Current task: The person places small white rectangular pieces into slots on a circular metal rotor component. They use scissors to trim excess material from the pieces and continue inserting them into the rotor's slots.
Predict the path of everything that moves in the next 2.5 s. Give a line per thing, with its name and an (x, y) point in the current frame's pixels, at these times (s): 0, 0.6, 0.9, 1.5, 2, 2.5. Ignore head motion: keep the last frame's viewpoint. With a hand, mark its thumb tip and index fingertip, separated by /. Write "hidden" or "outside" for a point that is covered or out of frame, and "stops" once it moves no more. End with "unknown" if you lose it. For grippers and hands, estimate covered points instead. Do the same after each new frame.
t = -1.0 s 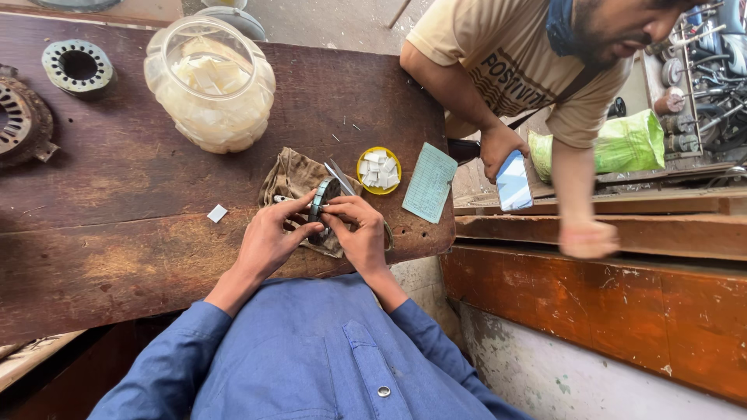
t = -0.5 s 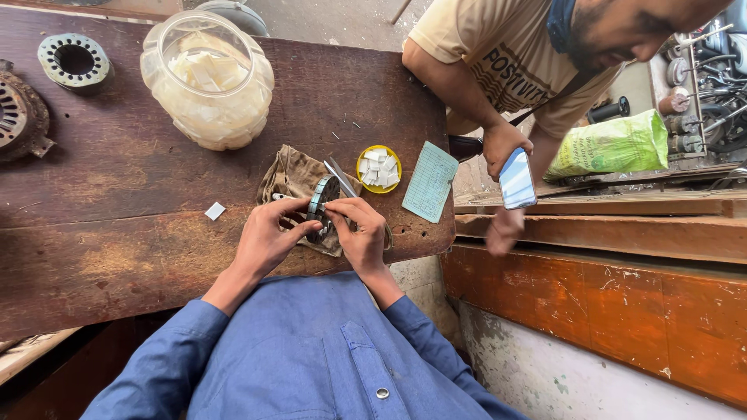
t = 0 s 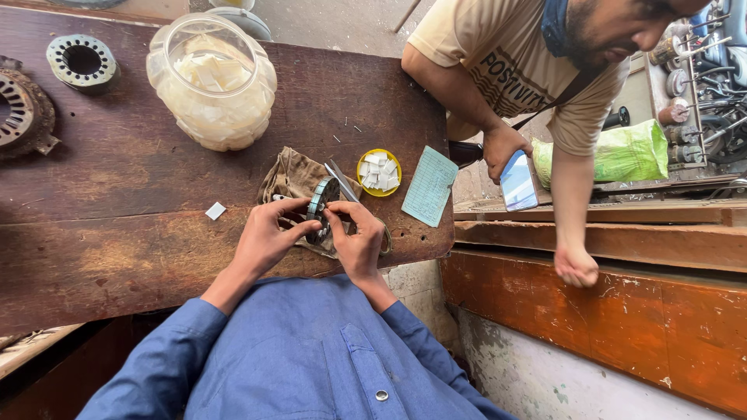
round slotted metal rotor: (323, 208) (323, 212) (347, 215) (350, 218) (346, 217) (328, 209)
left hand: (318, 226)/(310, 201) (325, 230)/(318, 207) (338, 216)/(340, 209) (344, 213)/(343, 211) (336, 205)/(340, 208) (313, 201)/(318, 202)
right hand: (329, 212)/(331, 206) (335, 208)/(338, 205) (360, 215)/(365, 213) (362, 216)/(366, 214) (360, 213)/(362, 213) (349, 220)/(354, 209)

